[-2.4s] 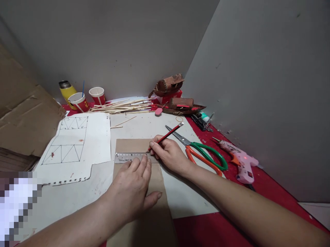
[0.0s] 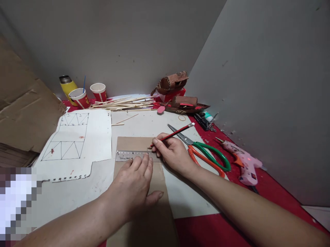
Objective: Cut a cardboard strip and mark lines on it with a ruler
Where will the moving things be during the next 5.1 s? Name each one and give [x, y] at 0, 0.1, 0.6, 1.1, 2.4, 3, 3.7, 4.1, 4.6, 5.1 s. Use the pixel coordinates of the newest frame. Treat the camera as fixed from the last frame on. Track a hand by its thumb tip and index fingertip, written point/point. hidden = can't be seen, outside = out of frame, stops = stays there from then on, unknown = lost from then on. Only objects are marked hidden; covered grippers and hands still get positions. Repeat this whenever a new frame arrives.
red pencil: [171, 136] [170, 136] [182, 140] [181, 151] [183, 184] [179, 187] stops
metal ruler: [144, 156] [144, 156] [144, 157] [144, 156] [152, 168] [149, 171] stops
left hand: [161, 191]/[151, 159] [161, 191]/[151, 159] [161, 192]/[151, 160] [160, 192]/[151, 161] outside/[143, 213] [138, 225]/[140, 189] [147, 235]/[146, 187] [141, 235]/[146, 187] [146, 233]/[145, 183] [160, 228]/[150, 177]
right hand: [152, 139]/[154, 147] [152, 140]/[153, 148] [157, 137]/[153, 140] [159, 140]/[152, 136] [175, 171]/[161, 165] [175, 174]/[158, 170] [174, 178]/[156, 174] stops

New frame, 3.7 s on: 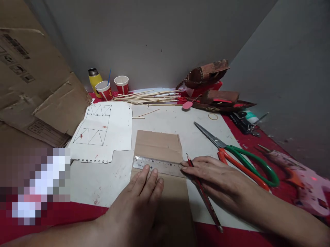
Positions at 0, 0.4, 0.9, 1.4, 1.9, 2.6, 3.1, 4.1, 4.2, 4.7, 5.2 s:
red pencil: [203, 191] [202, 190] [203, 189] [202, 190] [209, 196] [207, 142] [199, 140] [202, 141] [202, 140] [202, 141] [210, 142]
left hand: [162, 226]/[164, 181] [156, 224]/[164, 182] [162, 224]/[164, 177] [177, 224]/[169, 173] [195, 233]/[173, 175] [187, 225]/[174, 177] [187, 223]/[175, 176] stops
right hand: [199, 178]/[179, 170] [198, 178]/[180, 172] [199, 177]/[181, 170] [197, 177]/[180, 170] [198, 177]/[182, 170] [177, 151]/[180, 156] [177, 150]/[180, 156] [178, 151]/[183, 156] [179, 150]/[182, 157] [178, 151]/[181, 157] [180, 149]/[181, 156]

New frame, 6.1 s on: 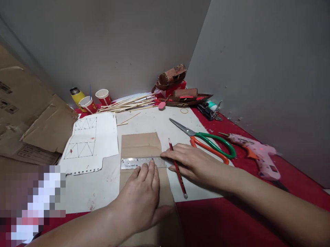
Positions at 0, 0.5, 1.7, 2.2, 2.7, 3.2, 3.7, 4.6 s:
red pencil: [177, 169] [182, 162] [180, 175] [180, 176] [181, 177] [182, 176] [181, 176] [198, 138]
metal ruler: [150, 163] [151, 154] [150, 167] [152, 168] stops
brown cardboard strip: [145, 178] [145, 177] [144, 165] stops
left hand: [174, 208]/[157, 168] [172, 235]/[165, 181] [143, 207]/[140, 178] [147, 207]/[141, 177] [144, 206]/[142, 177] [146, 206]/[142, 175] [163, 216]/[150, 175] [170, 212]/[157, 171]
right hand: [170, 164]/[161, 158] [175, 158]/[165, 152] [173, 170]/[163, 165] [174, 171]/[163, 165] [174, 171]/[164, 166] [175, 171]/[165, 166] [174, 170]/[164, 166] [170, 140]/[164, 153]

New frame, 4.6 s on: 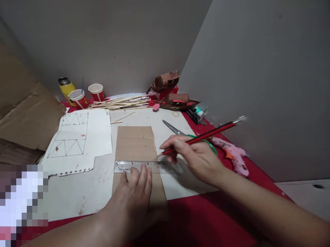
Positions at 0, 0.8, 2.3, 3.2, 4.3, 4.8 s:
red pencil: [199, 138] [166, 142] [168, 143] [182, 172] [183, 189] [183, 189]
metal ruler: [147, 167] [146, 167] [145, 167] [147, 167] [148, 176] [148, 178]
left hand: [163, 209]/[151, 171] [163, 214]/[151, 170] [162, 212]/[151, 170] [161, 212]/[151, 171] [130, 215]/[136, 194] [131, 216]/[136, 193]
right hand: [172, 140]/[163, 152] [149, 153]/[152, 158] [149, 152]/[153, 159] [163, 161]/[157, 154] [178, 176]/[162, 172] unknown

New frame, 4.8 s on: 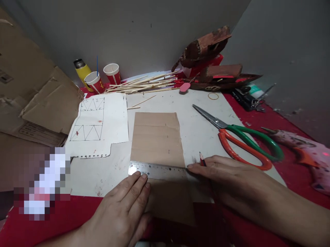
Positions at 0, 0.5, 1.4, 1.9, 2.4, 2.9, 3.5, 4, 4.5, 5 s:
red pencil: [216, 194] [216, 193] [211, 197] [288, 159] [195, 141] [192, 145] [193, 144] [198, 147] [194, 145] [200, 144]
left hand: [146, 209]/[152, 187] [148, 210]/[152, 187] [168, 224]/[162, 179] [165, 226]/[170, 180] [170, 229]/[170, 179] [170, 227]/[171, 181] [164, 220]/[172, 181] [170, 226]/[172, 181] [168, 225]/[171, 181] [160, 212]/[171, 179]

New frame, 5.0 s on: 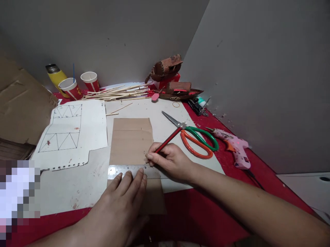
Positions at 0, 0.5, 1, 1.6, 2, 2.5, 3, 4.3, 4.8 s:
red pencil: [166, 143] [191, 147] [194, 151] [187, 157] [172, 155] [171, 158] [175, 169] [175, 166] [168, 140]
metal ruler: [142, 172] [143, 171] [143, 169] [143, 169] [139, 163] [139, 157] [140, 165] stops
brown cardboard strip: [133, 158] [133, 158] [133, 158] [133, 157] [131, 150] [130, 147] stops
left hand: [139, 211]/[147, 178] [142, 212]/[146, 178] [148, 211]/[146, 175] [150, 212]/[146, 176] [146, 200]/[143, 173] [143, 190]/[142, 170] [149, 209]/[152, 186] [144, 207]/[145, 172] [145, 206]/[146, 172]
right hand: [146, 153]/[150, 161] [162, 138]/[153, 136] [166, 134]/[158, 133] [165, 140]/[157, 136] [153, 150]/[150, 143] [160, 159]/[150, 149] [162, 169]/[150, 159] [159, 164]/[148, 155] [146, 146]/[147, 154]

